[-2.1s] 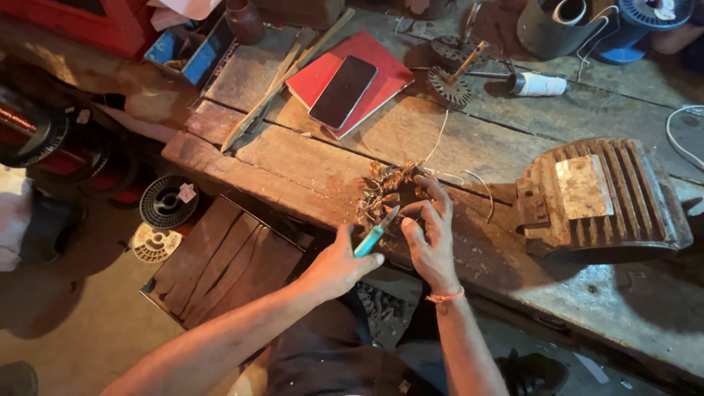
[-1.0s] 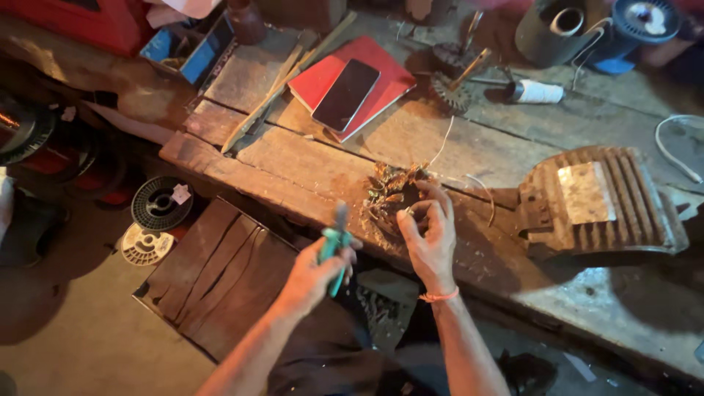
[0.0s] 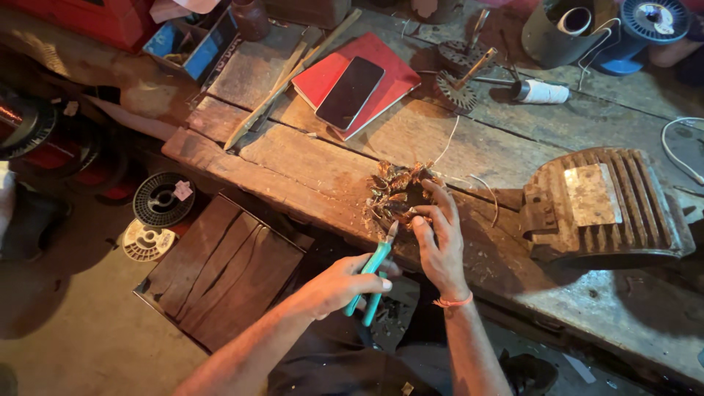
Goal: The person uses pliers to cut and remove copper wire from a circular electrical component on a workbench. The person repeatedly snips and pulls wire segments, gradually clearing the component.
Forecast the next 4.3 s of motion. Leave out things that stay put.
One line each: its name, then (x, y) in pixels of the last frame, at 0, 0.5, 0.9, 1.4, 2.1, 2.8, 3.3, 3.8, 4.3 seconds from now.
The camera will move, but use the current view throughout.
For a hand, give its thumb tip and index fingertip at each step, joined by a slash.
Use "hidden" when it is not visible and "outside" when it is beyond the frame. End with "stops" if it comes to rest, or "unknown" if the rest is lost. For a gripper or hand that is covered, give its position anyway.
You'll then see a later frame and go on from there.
teal-handled cutting pliers: (375, 264) (375, 256) (373, 249) (383, 256) (348, 296) (352, 292) stops
left hand: (384, 284)/(394, 274) (388, 268)/(388, 267) (385, 261)/(376, 267) (385, 261)/(392, 284) (356, 290)/(368, 302) (362, 286)/(373, 299) stops
right hand: (416, 219)/(413, 211) (407, 227)/(409, 218) (404, 231)/(407, 219) (406, 233)/(408, 221) (406, 216)/(410, 217) (407, 213)/(418, 212) (396, 202)/(412, 211) (409, 224)/(412, 158) (390, 197)/(412, 170)

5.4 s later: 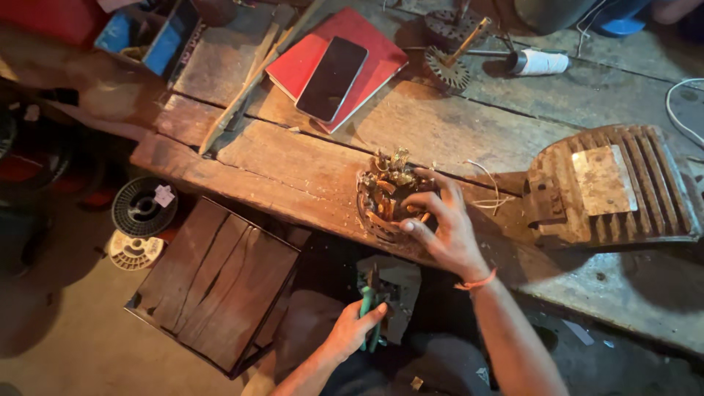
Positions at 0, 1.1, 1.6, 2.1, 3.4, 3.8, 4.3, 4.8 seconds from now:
teal-handled cutting pliers: (370, 304) (375, 306) (378, 284) (359, 255) (363, 242) (373, 247) stops
round motor stator with copper windings: (396, 198) (398, 195) (403, 201) stops
left hand: (383, 307)/(380, 319) (389, 330)/(393, 320) (385, 315)/(400, 285) (383, 246)/(383, 266) (374, 259)/(363, 258) (387, 256)/(380, 269) (391, 259)/(383, 271) (385, 260)/(395, 260)
right hand: (400, 225)/(409, 202) (419, 192)/(422, 181) (409, 230)/(406, 211) (409, 228)/(410, 214) (399, 233)/(411, 225) (399, 229)/(408, 221) (402, 223)/(408, 214) (402, 221)/(408, 213)

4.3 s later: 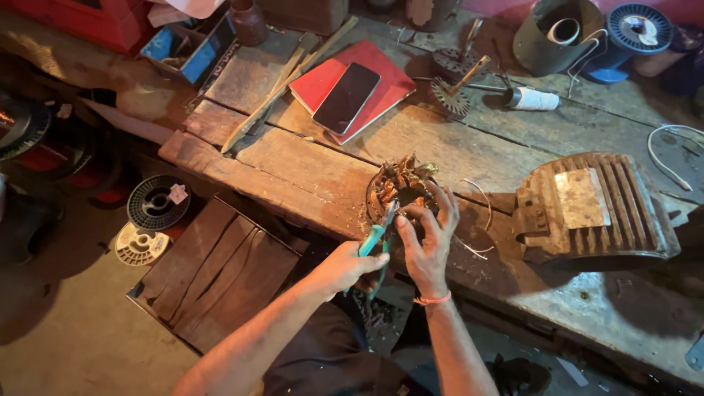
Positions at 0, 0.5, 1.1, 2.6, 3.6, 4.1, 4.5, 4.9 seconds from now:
teal-handled cutting pliers: (375, 243) (373, 243) (373, 245) (343, 287) (364, 294) (384, 264) (375, 255) (377, 256)
left hand: (387, 256)/(380, 267) (382, 253)/(391, 256) (383, 252)/(386, 262) (351, 285)/(357, 291) (373, 316)/(380, 293) (399, 277)/(401, 265) (390, 264)/(379, 263) (391, 271)/(388, 275)
right hand: (399, 220)/(405, 212) (399, 218)/(405, 212) (403, 217)/(406, 212) (411, 201)/(409, 187) (416, 198)/(410, 190) (411, 221)/(407, 215) (407, 225)/(406, 217) (405, 225)/(405, 218)

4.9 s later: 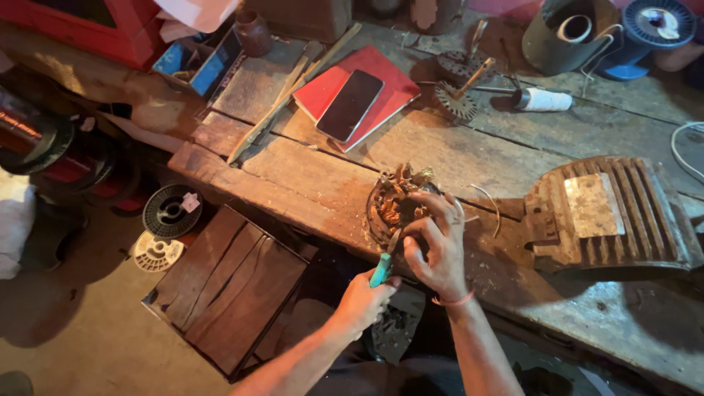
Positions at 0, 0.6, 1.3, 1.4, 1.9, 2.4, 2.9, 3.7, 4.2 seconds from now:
teal-handled cutting pliers: (383, 267) (336, 265) (360, 311) (364, 311) (365, 309) (364, 319) (355, 290) (384, 267) (379, 262)
left hand: (398, 283)/(394, 287) (346, 277)/(364, 288) (370, 313)/(380, 326) (374, 315)/(384, 327) (378, 319)/(382, 329) (377, 332)/(380, 326) (373, 300)/(361, 284) (396, 290)/(394, 289) (392, 275)/(386, 282)
right hand: (409, 238)/(408, 231) (402, 231)/(411, 226) (397, 222)/(405, 191) (396, 218)/(404, 191) (379, 232)/(389, 204) (417, 235)/(413, 217) (416, 230)/(422, 219) stops

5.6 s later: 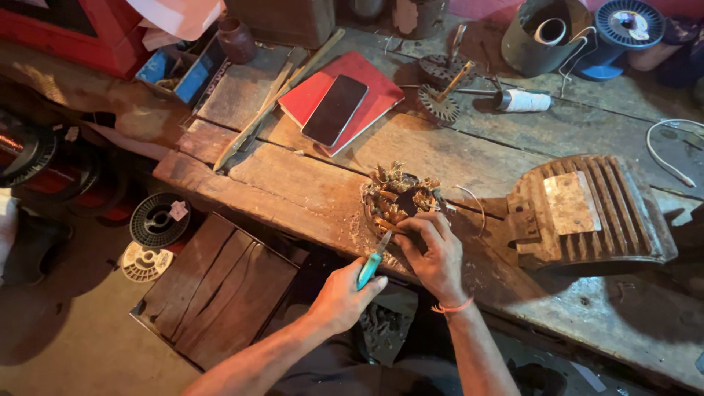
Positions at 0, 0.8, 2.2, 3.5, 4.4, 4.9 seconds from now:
left hand: (385, 280)/(374, 275) (386, 280)/(385, 280) (377, 282)/(367, 278) (388, 278)/(389, 279) (379, 281)/(363, 284) (376, 275)/(358, 282)

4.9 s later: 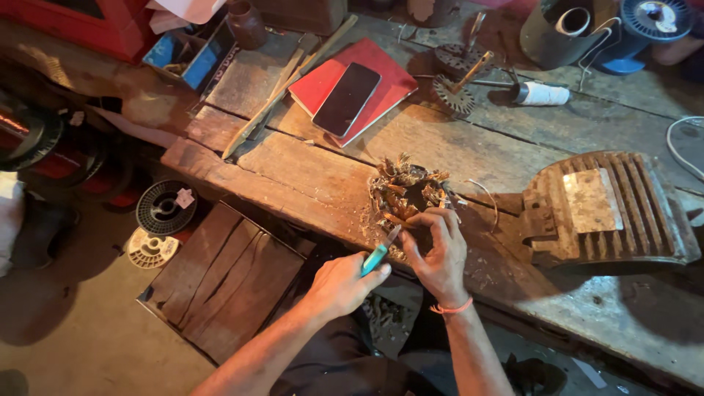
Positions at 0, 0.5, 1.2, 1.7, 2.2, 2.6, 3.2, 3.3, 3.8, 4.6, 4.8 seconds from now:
teal-handled cutting pliers: (375, 257) (370, 255) (383, 268) (368, 282) (379, 263) (374, 269) (374, 263) (376, 257) (377, 251) (374, 255) (375, 260)
left hand: (387, 271)/(368, 277) (383, 262)/(367, 281) (380, 262)/(389, 278) (378, 288)/(376, 291) (392, 275)/(378, 277) (381, 269)/(383, 284) (386, 276)/(374, 276) (389, 272)/(373, 275) (390, 262)/(365, 273) (384, 271)/(383, 271) (385, 276)/(389, 265)

